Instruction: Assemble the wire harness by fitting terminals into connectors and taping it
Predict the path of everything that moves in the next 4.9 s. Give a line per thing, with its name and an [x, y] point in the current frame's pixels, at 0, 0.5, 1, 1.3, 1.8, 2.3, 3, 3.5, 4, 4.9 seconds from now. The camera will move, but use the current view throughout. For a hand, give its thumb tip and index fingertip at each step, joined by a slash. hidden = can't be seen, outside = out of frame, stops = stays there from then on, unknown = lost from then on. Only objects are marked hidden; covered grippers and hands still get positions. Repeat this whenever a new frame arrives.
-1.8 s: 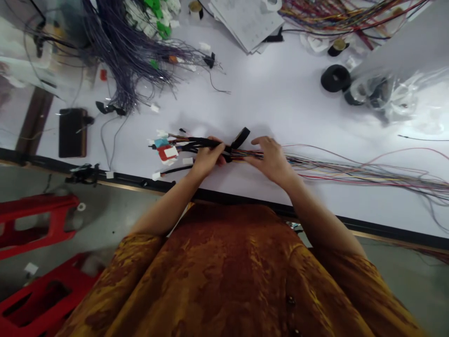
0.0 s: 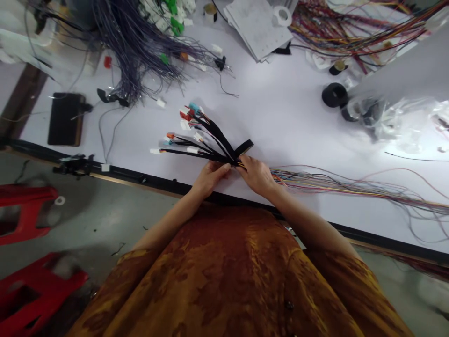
black tape roll with tan core: [243, 148] [238, 157] [238, 152] [241, 149] [240, 139] stops
left hand: [231, 164]/[228, 163] [229, 169]/[230, 159] [231, 169]/[228, 159] [235, 161]/[230, 155] [230, 150]/[224, 148] [222, 159]/[219, 160] [223, 153]/[217, 150] [223, 154]/[217, 151] [222, 155]/[217, 152] [224, 160]/[220, 153]
right hand: [237, 166]/[237, 161] [236, 172]/[235, 168] [231, 170]/[234, 165] [230, 164]/[234, 160] [323, 167]/[322, 168] [374, 190]/[379, 177] [310, 167]/[309, 173] [301, 166]/[297, 169] [289, 163]/[289, 166] [279, 166]/[278, 167]

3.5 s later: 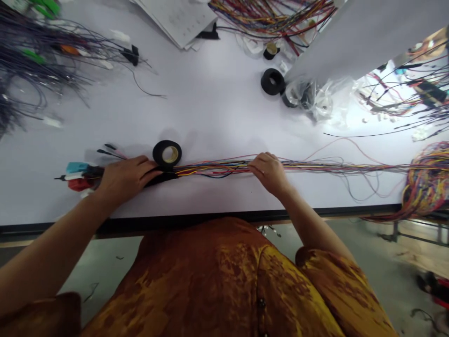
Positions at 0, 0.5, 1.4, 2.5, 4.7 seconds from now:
left hand: [162, 172]/[158, 167] [161, 173]/[158, 169] [163, 179]/[159, 170] [161, 175]/[161, 175] [162, 180]/[162, 179]
right hand: [249, 166]/[248, 168] [240, 164]/[241, 165] [230, 169]/[230, 170] [232, 169]/[233, 167] [257, 177]/[256, 158]

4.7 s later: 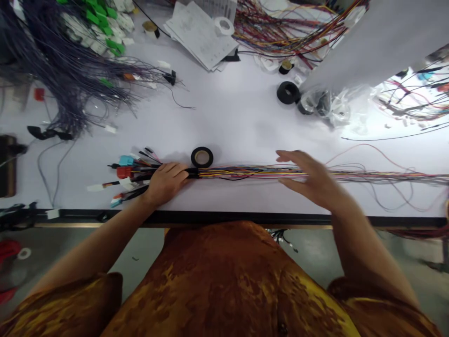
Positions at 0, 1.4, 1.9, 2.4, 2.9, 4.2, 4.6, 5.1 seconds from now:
multicolored wire harness with connectors: [209, 172] [201, 173] [197, 176] [199, 179] [197, 176] [204, 180] [199, 177] [201, 184]
black tape roll with tan core: [202, 157] [202, 157] [202, 157] [202, 157] [202, 157] [203, 153] [199, 205] [199, 184]
left hand: [188, 178]/[187, 178] [186, 175]/[188, 175] [188, 188]/[186, 180] [208, 183]/[209, 165] [194, 177]/[192, 175] [189, 182]/[188, 177] [188, 174]/[186, 171] [189, 181]/[187, 177]
right hand: [276, 177]/[275, 160] [206, 176]/[207, 170] [199, 179]/[203, 174] [203, 188]/[203, 177] [201, 187]/[198, 182] [202, 148]/[196, 144] [197, 197]/[188, 190] [209, 190]/[201, 191]

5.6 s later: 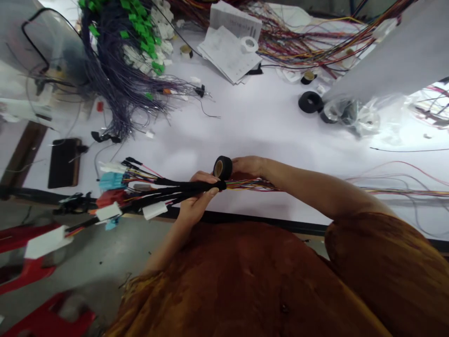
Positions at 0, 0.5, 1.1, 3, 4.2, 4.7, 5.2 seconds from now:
multicolored wire harness with connectors: [232, 184] [216, 173] [221, 178] [228, 184] [230, 182] [231, 181] [222, 183]
black tape roll with tan core: [222, 168] [222, 186] [225, 167] [205, 167] [228, 194] [235, 166] [208, 179]
left hand: [217, 189]/[214, 184] [219, 173]/[213, 171] [227, 177]/[221, 172] [222, 187]/[222, 187] [217, 177]/[215, 178] [218, 176]/[213, 179] [215, 179]/[213, 181]
right hand: [216, 177]/[217, 176] [222, 178]/[222, 171] [223, 181]/[229, 174] [208, 169]/[206, 170] [244, 181]/[236, 181] [236, 169]/[231, 168] [211, 177]/[206, 170]

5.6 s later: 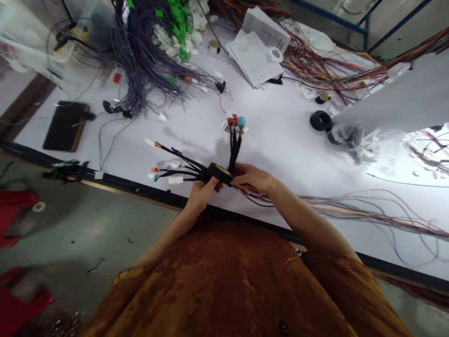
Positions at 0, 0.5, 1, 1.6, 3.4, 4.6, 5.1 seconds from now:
multicolored wire harness with connectors: [236, 184] [238, 191] [237, 194] [233, 204] [225, 190] [242, 189] [254, 191]
black tape roll with tan core: [220, 173] [220, 177] [222, 182] [244, 193] [230, 176] [241, 170] hidden
left hand: [221, 174]/[216, 188] [223, 188]/[223, 197] [228, 201]/[229, 204] [224, 216]/[229, 209] [223, 180]/[220, 184] [244, 188]/[235, 181] [250, 187]/[244, 181]
right hand: [229, 185]/[223, 175] [235, 188]/[234, 174] [231, 187]/[236, 180] [240, 206]/[233, 200] [228, 192]/[239, 164] [237, 189]/[254, 161] [255, 192]/[248, 182]

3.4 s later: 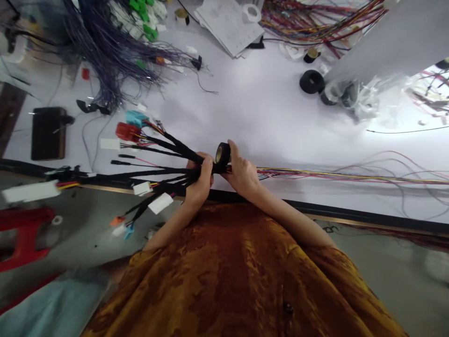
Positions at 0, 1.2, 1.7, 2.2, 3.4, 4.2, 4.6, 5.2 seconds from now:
multicolored wire harness with connectors: [216, 168] [233, 165] [246, 165] [238, 154] [244, 159] [235, 156] [242, 150] [242, 150]
black tape roll with tan core: [222, 156] [232, 148] hidden hidden [270, 118] stops
wide black tape roll: [311, 81] [311, 81] [311, 81] [311, 81] [311, 81] [309, 78] [336, 56] [334, 122]
left hand: [211, 157]/[210, 163] [234, 162]/[225, 158] [242, 162]/[235, 157] [231, 149]/[228, 149] [235, 164]/[230, 168] [218, 157]/[220, 157] [245, 137]/[244, 139] [316, 121]/[326, 117]
right hand: [222, 172]/[229, 142] [230, 167]/[242, 135] [247, 166]/[239, 157] [243, 138]/[244, 125] [259, 163]/[261, 164] [305, 81]/[308, 78] [351, 51]/[339, 57] [345, 129]/[321, 122]

